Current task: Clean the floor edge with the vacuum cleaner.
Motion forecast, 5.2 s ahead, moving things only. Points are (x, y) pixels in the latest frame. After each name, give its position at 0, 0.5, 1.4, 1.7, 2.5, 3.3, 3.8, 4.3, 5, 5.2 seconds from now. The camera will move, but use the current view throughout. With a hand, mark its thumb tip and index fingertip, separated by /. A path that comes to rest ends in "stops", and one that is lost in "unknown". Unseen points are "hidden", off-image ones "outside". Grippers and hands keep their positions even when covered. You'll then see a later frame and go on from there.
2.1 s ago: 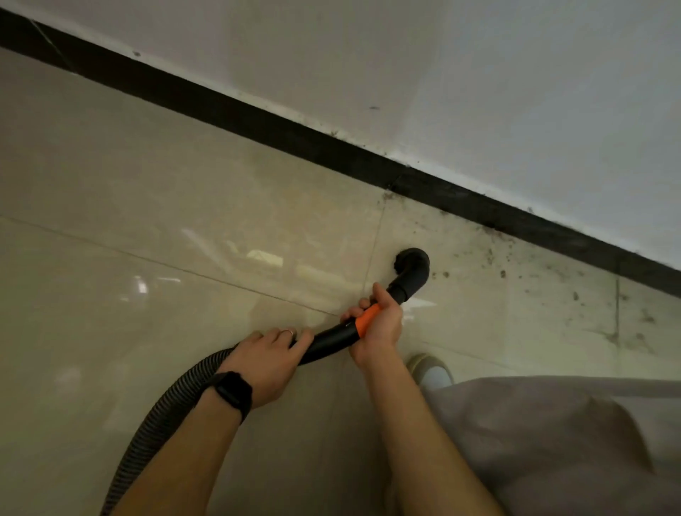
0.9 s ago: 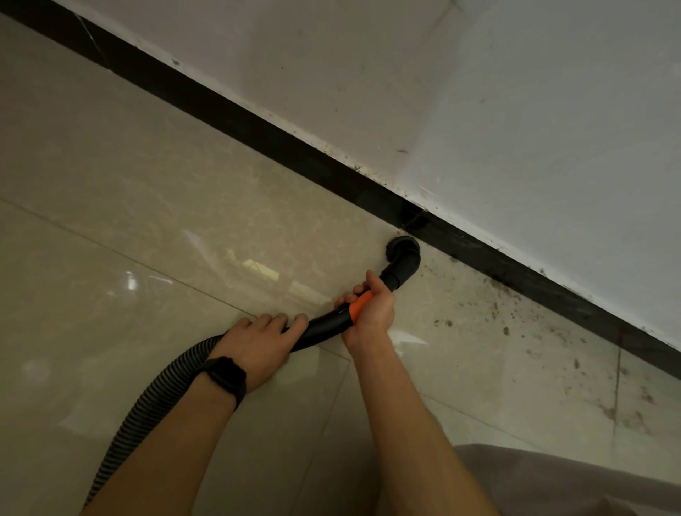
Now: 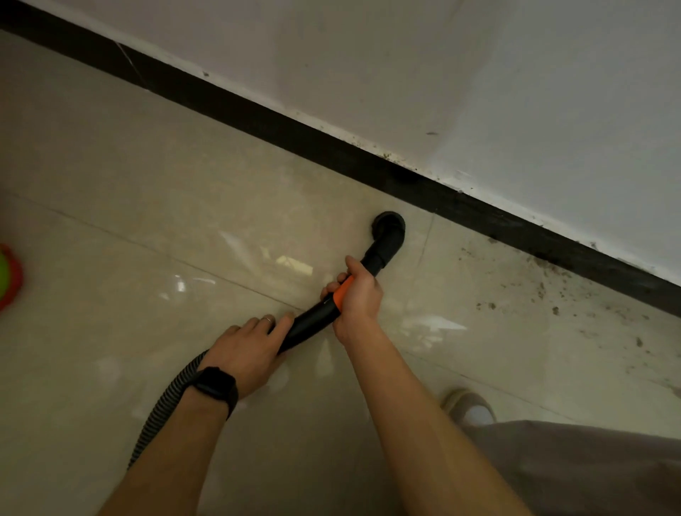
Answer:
black vacuum hose with orange-trimmed handle and brush nozzle: (328, 307) (278, 372) (364, 291) (318, 287) (407, 377) (396, 336) (434, 315) (394, 301) (404, 400) (442, 401)
left hand: (289, 342)/(293, 308) (212, 438)/(228, 387) (323, 321)/(328, 292) (287, 325)/(285, 289) (354, 382)/(374, 358) (332, 371)/(351, 333) (386, 332)/(401, 304) (348, 323)/(362, 293) (359, 403)/(377, 377) (391, 405)/(409, 377)
right hand: (338, 263)/(341, 268) (293, 324)/(299, 327) (372, 252)/(374, 256) (325, 243)/(328, 246) (431, 340)/(431, 347) (417, 296)/(416, 299) (448, 276)/(451, 284) (409, 261)/(410, 265) (434, 364)/(432, 370) (465, 368)/(464, 373)

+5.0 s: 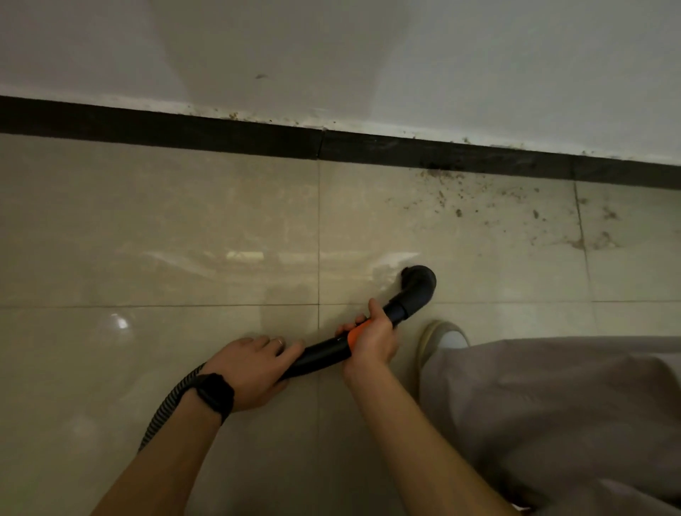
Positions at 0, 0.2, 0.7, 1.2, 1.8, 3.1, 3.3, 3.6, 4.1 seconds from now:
black vacuum hose with orange-trimmed handle and brush nozzle: (340, 347) (375, 334) (245, 376) (356, 326) (338, 282) (382, 280) (382, 267) (384, 258) (387, 246)
left hand: (298, 367)/(308, 337) (329, 356)/(340, 325) (172, 452)/(196, 387) (308, 344)/(321, 315) (282, 345)/(291, 299) (340, 303)/(350, 275) (341, 296)/(348, 268) (344, 286)/(351, 258) (347, 273)/(356, 244)
right hand: (360, 304)/(360, 310) (390, 296)/(390, 301) (278, 325)/(288, 326) (372, 288)/(373, 295) (345, 240)/(348, 244) (391, 243)/(394, 246) (389, 230)/(392, 234) (391, 222)/(394, 226) (394, 210)/(395, 214)

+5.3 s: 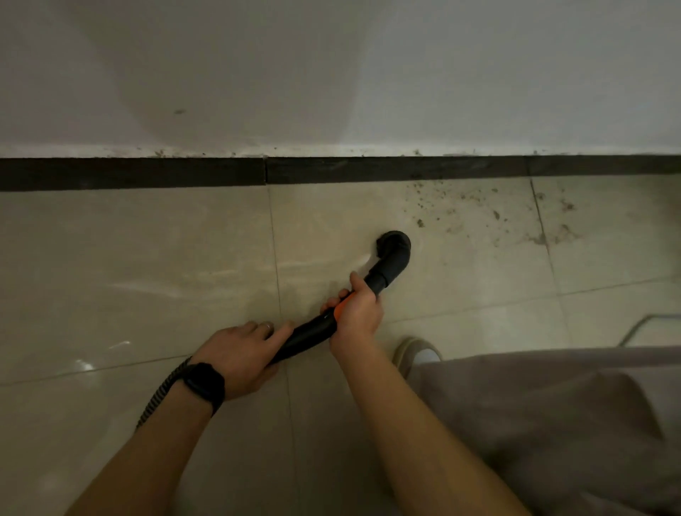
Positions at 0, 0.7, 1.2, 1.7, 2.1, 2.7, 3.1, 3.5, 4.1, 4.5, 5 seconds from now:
black vacuum hose with orange-trimmed handle and brush nozzle: (328, 321) (384, 333) (369, 300) (367, 281) (372, 268) (296, 282) (323, 310) (400, 325) (401, 292) (403, 269) (405, 258)
left hand: (287, 355)/(294, 321) (340, 351)/(356, 319) (330, 328)/(339, 297) (329, 310)/(339, 276) (335, 295)/(344, 262) (257, 340)/(260, 296) (283, 343)/(292, 306) (352, 340)/(368, 311) (358, 316)/(370, 285) (361, 296)/(372, 263) (364, 288)/(373, 256)
right hand: (343, 281)/(345, 284) (400, 295)/(403, 303) (381, 261)/(382, 266) (378, 242)/(379, 250) (382, 230)/(382, 237) (307, 237)/(311, 238) (337, 266)/(339, 271) (416, 291)/(416, 293) (413, 255)/(416, 265) (411, 234)/(414, 242) (410, 222)/(413, 228)

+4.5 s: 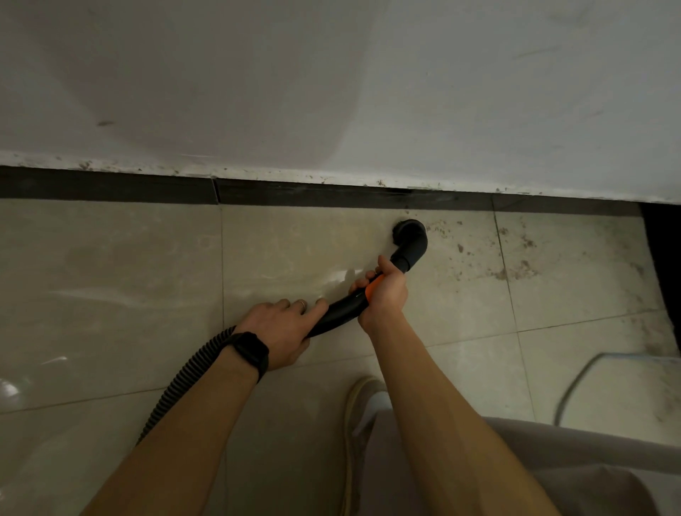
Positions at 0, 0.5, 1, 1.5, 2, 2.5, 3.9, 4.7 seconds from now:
black vacuum hose with orange-trimmed handle and brush nozzle: (359, 300) (362, 288) (257, 309) (137, 345) outside hidden hidden hidden
left hand: (313, 328)/(326, 292) (317, 319)/(328, 285) (216, 353)/(220, 309) (102, 407)/(90, 357) outside unknown
right hand: (370, 263)/(372, 271) (369, 250)/(372, 256) (267, 264)/(270, 264) (139, 285)/(145, 289) outside unknown

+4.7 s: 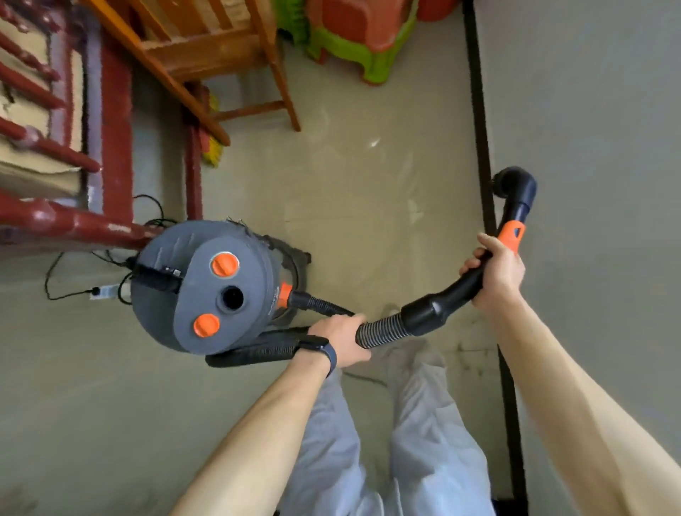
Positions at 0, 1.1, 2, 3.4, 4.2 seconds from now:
black vacuum hose with orange-trimmed handle and brush nozzle: (460, 290) (435, 389) (404, 333) (430, 328) (429, 319)
left hand: (368, 349)/(363, 334) (412, 387)/(421, 383) (388, 335)/(393, 332) (412, 334)/(415, 330) (411, 323)/(412, 318)
right hand: (473, 240)/(483, 243) (446, 380)/(442, 381) (415, 325)/(415, 327) (448, 318)/(444, 322) (445, 306)/(446, 310)

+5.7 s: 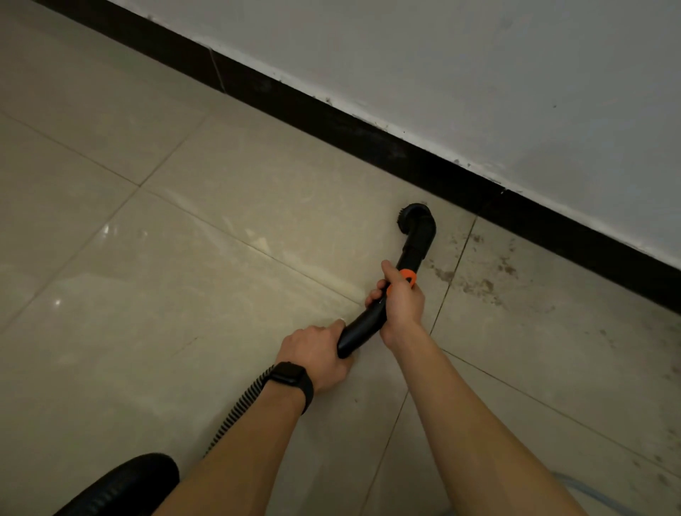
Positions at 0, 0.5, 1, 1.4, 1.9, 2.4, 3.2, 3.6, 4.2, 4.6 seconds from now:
black vacuum hose with orange-trimmed handle and brush nozzle: (375, 316) (383, 285) (353, 323) (349, 382) (376, 359) (395, 318) (374, 292) (346, 379) (388, 386) (395, 364)
left hand: (350, 348)/(341, 334) (359, 314)/(352, 300) (337, 358)/(328, 352) (323, 422)/(315, 408) (352, 394)/(343, 383) (372, 350)/(364, 339) (362, 329)/(360, 317) (326, 412)/(319, 404) (360, 418)/(355, 406) (367, 395)/(363, 382)
right hand: (377, 267)/(382, 276) (388, 240)/(393, 248) (362, 268)/(369, 280) (364, 326)/(368, 339) (383, 305)/(386, 313) (401, 268)/(408, 280) (383, 235)/(387, 247) (371, 317)/(375, 333) (410, 328)/(415, 344) (416, 309)/(420, 322)

